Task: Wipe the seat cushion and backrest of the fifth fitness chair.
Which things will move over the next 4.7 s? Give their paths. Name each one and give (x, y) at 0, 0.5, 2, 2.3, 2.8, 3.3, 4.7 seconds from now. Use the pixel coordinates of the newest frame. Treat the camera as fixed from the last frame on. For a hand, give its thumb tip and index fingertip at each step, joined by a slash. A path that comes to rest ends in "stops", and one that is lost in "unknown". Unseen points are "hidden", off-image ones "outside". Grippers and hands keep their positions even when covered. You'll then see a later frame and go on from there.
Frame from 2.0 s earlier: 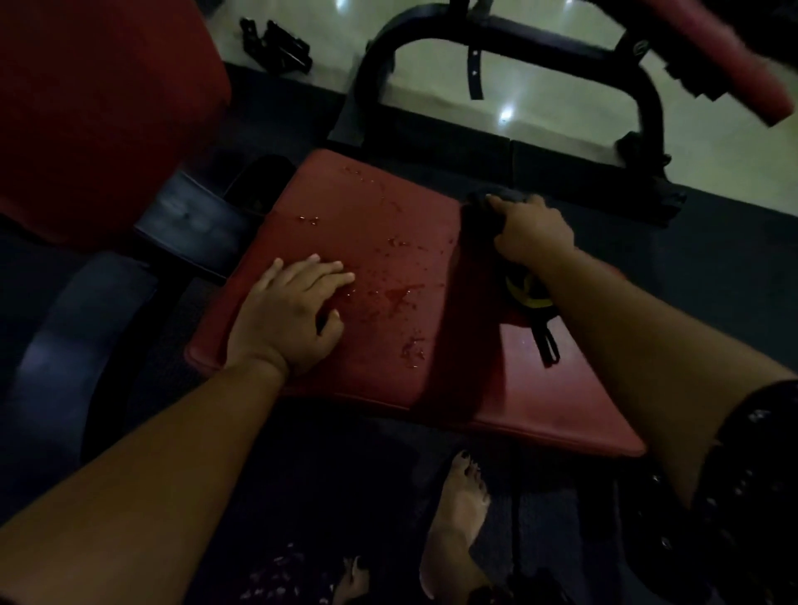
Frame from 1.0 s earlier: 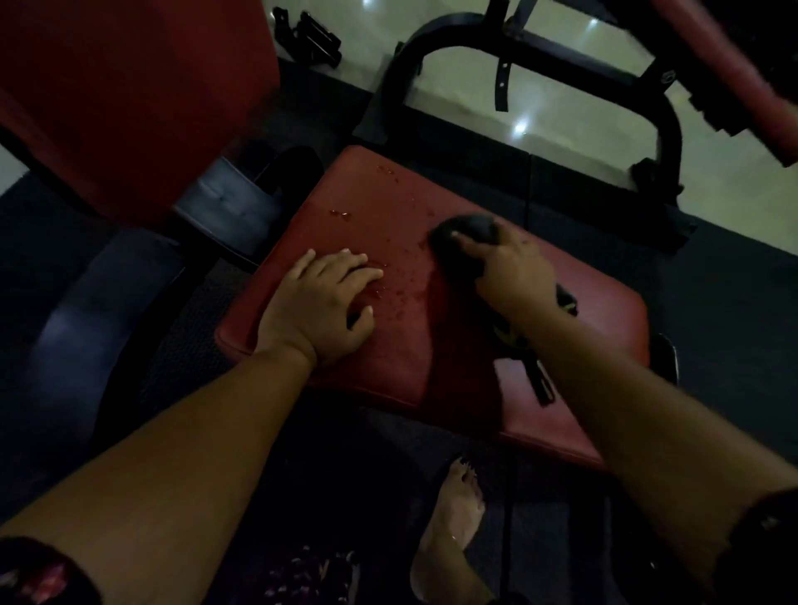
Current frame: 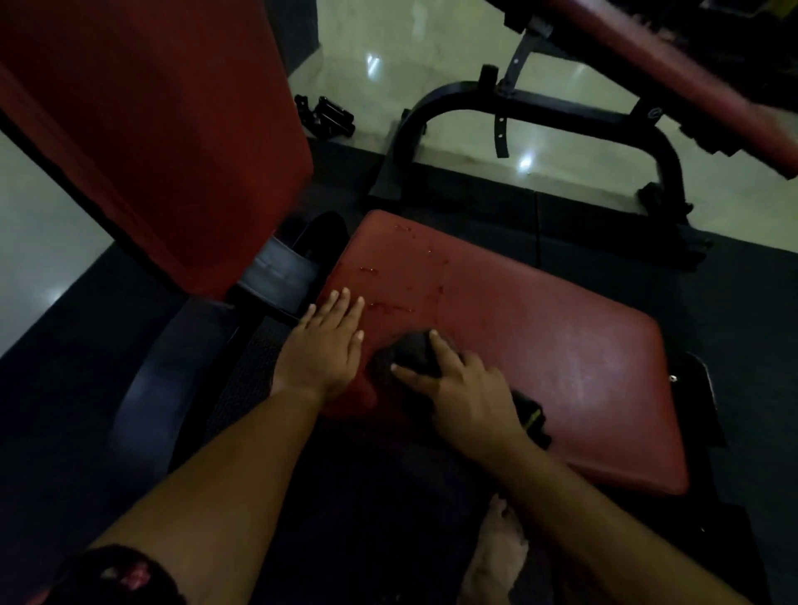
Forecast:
gray and yellow cleaning cloth: (430, 372) (447, 261) (411, 364) (355, 369) (334, 281) (360, 259) (314, 318)
left hand: (360, 331)/(356, 294) (357, 332)/(357, 298) (307, 308)/(317, 250) (229, 231)/(240, 152) (213, 217)/(216, 152) (213, 214)/(214, 148) (220, 221)/(227, 161)
right hand: (421, 398)/(387, 360) (427, 258)/(408, 231) (399, 390)/(360, 350) (343, 397)/(300, 369) (338, 300)/(298, 280) (371, 317)/(345, 278) (271, 354)/(284, 293)

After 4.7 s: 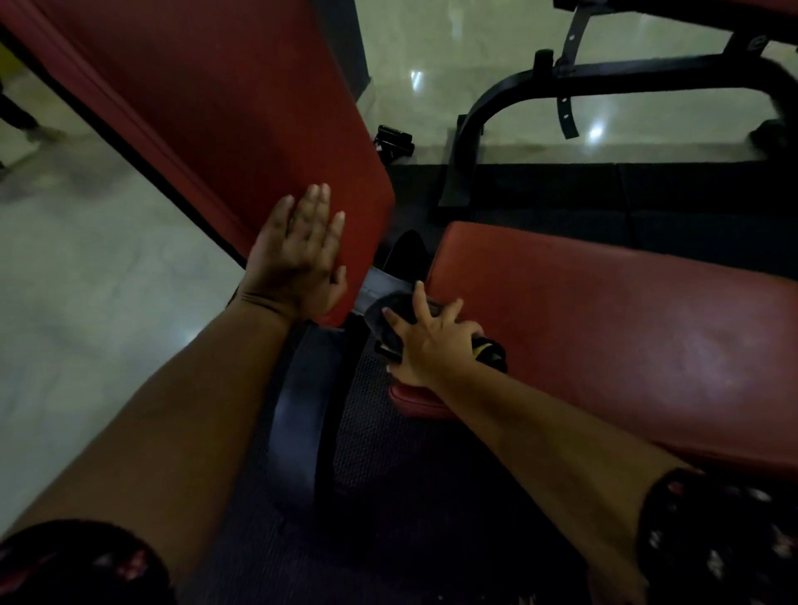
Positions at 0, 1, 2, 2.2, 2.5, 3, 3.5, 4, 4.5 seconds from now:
gray and yellow cleaning cloth: (418, 331) (489, 420) (670, 460) (629, 448) (751, 474) outside outside outside outside
left hand: (336, 260)/(333, 210) (401, 310)/(412, 265) (506, 379)/(505, 337) (557, 374)/(568, 338) (611, 370)/(634, 332) (650, 380)/(656, 336) (646, 377)/(652, 335) (656, 381)/(652, 337) (649, 376)/(651, 336)
right hand: (386, 366)/(388, 312) (500, 448)/(463, 431) (681, 479)/(626, 452) (639, 477)/(590, 450) (768, 504)/(701, 473) outside/(765, 484) outside outside outside

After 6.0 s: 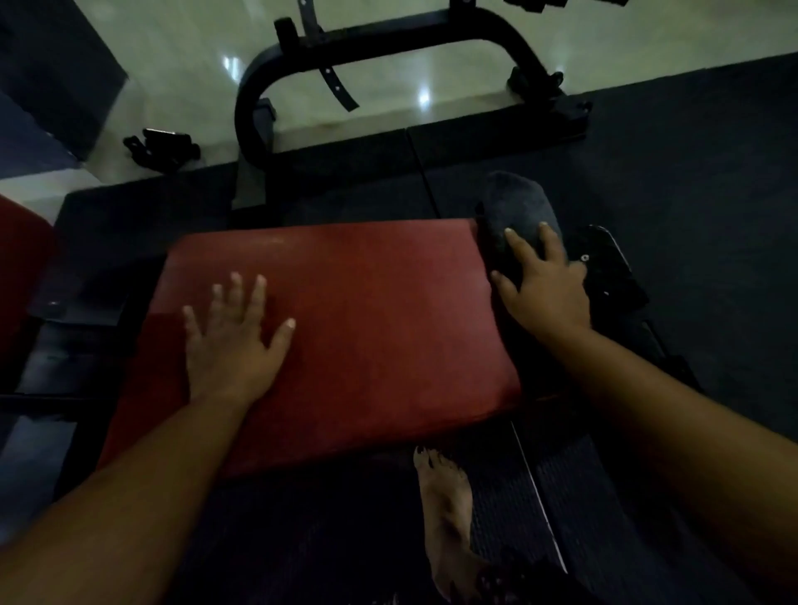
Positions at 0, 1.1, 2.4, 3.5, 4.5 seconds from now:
gray and yellow cleaning cloth: (520, 231) (316, 216) (270, 237) (129, 294) (124, 290)
left hand: (286, 316)/(253, 276) (284, 319)/(257, 275) (197, 379)/(194, 322) (199, 379)/(194, 321) (218, 373)/(197, 322)
right hand: (499, 274)/(513, 230) (332, 224)/(306, 210) (254, 226)/(256, 206) (153, 290)/(117, 290) (165, 288)/(129, 292)

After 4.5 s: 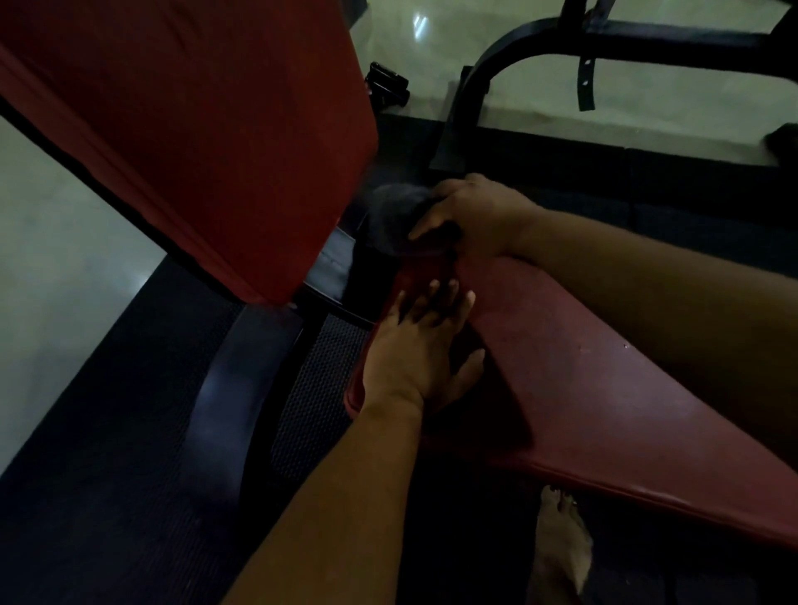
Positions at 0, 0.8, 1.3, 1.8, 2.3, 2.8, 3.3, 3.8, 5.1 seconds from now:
gray and yellow cleaning cloth: (409, 222) (397, 248) (403, 274) (680, 359) hidden outside hidden hidden hidden
left hand: (480, 344)/(469, 283) (491, 399)/(475, 342) (495, 417)/(480, 341) (520, 388)/(473, 275) unknown
right hand: (445, 236)/(410, 226) (435, 282)/(390, 271) (459, 297)/(425, 273) (668, 391)/(670, 321) unknown

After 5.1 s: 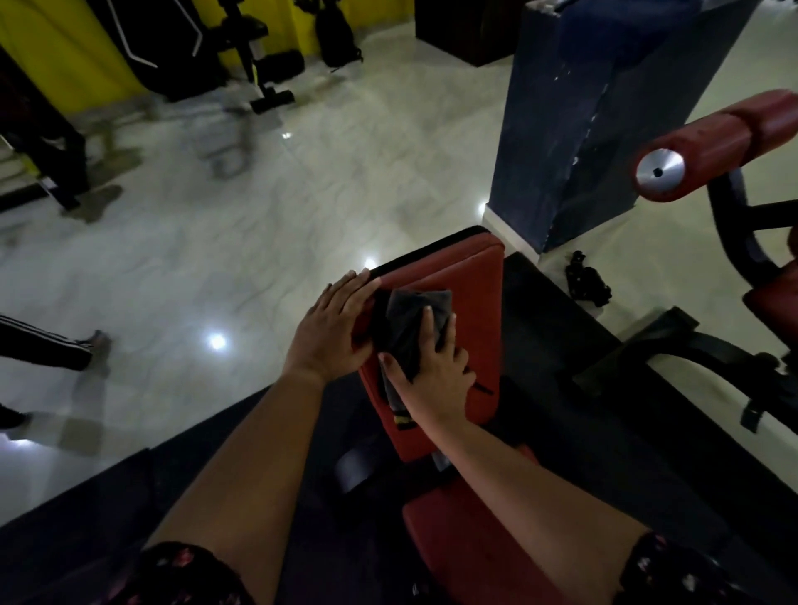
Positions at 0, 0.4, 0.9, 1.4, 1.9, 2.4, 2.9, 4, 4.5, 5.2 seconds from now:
gray and yellow cleaning cloth: (414, 334) (441, 308) (433, 311) (419, 308) (435, 297) (481, 281) (491, 297) (451, 333) (495, 313) (498, 329)
left hand: (373, 336)/(374, 279) (376, 336)/(372, 276) (374, 331)/(362, 276) (370, 335)/(349, 266) (371, 329)/(370, 275) (411, 296)/(425, 255) (414, 301)/(429, 262) (430, 300)/(444, 268) (432, 315)/(449, 283) (432, 314)/(453, 283)
right hand: (385, 353)/(428, 305) (428, 324)/(453, 266) (410, 324)/(440, 278) (392, 333)/(376, 305) (416, 317)/(398, 290) (466, 296)/(468, 257) (470, 314)/(484, 276) (450, 341)/(430, 323) (470, 326)/(483, 289) (483, 343)/(491, 314)

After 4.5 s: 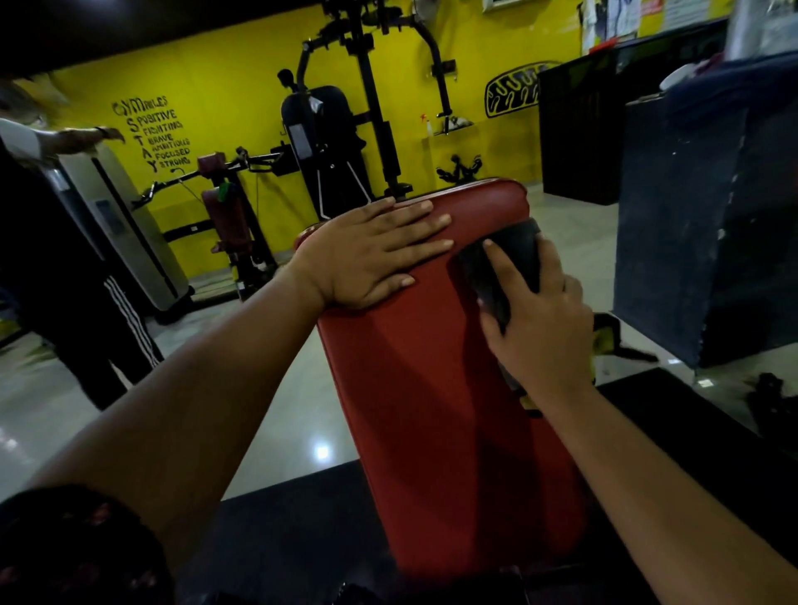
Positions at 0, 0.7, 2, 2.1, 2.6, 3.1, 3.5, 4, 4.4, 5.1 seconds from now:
gray and yellow cleaning cloth: (517, 284) (533, 325) (463, 376) (491, 366) (533, 402) (382, 426) (429, 427) (556, 438) (411, 465) (531, 460)
left hand: (414, 267)/(442, 229) (414, 267)/(445, 226) (424, 301)/(463, 280) (427, 304)/(463, 281) (427, 303)/(457, 275) (428, 305)/(455, 277) (424, 307)/(455, 278) (441, 362)/(476, 336) (445, 362)/(477, 336) (449, 370)/(480, 338)
right hand: (481, 305)/(493, 243) (513, 351)/(517, 294) (443, 390)/(417, 358) (483, 383)/(463, 340) (511, 389)/(547, 337) (342, 444)/(334, 403) (413, 444)/(388, 409) (537, 438)/(565, 386) (371, 490)/(394, 422) (520, 490)/(518, 431)

